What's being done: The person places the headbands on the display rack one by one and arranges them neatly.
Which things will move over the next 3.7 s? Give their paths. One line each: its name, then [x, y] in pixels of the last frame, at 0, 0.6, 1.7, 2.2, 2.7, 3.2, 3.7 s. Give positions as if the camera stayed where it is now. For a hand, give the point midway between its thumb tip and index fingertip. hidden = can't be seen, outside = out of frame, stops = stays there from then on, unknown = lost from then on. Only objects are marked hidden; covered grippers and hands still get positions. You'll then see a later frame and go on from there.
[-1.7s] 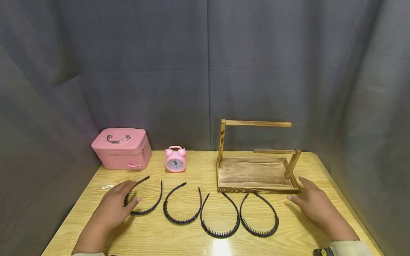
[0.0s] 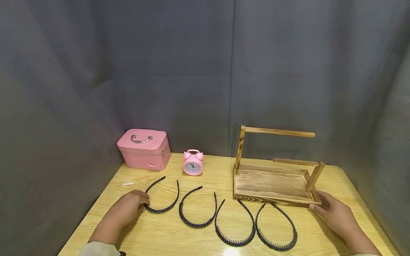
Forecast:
dark toothed headband: [160, 211] [163, 201] [150, 156] [163, 150] [198, 143] [225, 118] [239, 104]
left hand: [151, 202] [158, 198] [153, 172] [168, 165] [201, 157] [227, 135] [240, 117]

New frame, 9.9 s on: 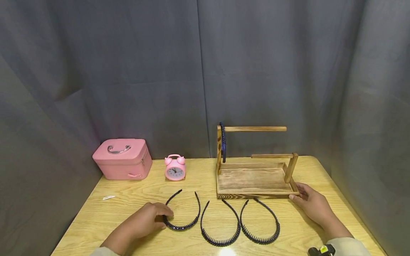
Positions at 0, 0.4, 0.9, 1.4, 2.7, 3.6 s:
dark toothed headband: [181, 228] [179, 221] [180, 222] [180, 210] [206, 169] [232, 113]
left hand: [173, 216] [171, 216] [171, 216] [170, 209] [204, 180] [234, 127]

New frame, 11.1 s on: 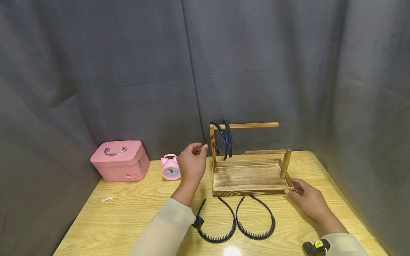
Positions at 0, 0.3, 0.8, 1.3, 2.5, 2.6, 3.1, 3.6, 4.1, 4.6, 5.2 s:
dark toothed headband: [257, 237] [257, 237] [257, 237] [257, 237] [257, 237] [257, 237] [257, 237] [257, 237] [257, 240] [258, 229] [277, 164]
left hand: [206, 144] [202, 160] [215, 176] [217, 179] stops
right hand: [283, 180] [284, 180] [284, 180] [284, 180] [284, 181] [284, 180] [287, 188] [263, 226] [265, 232] [269, 232] [279, 180]

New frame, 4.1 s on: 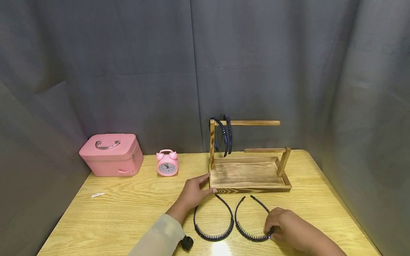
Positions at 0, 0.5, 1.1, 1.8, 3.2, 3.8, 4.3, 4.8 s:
dark toothed headband: [254, 238] [256, 227] [280, 164] [278, 110] [238, 127] stops
right hand: [263, 230] [267, 230] [281, 180] [274, 124] [237, 130] [236, 131] [236, 131] [247, 135]

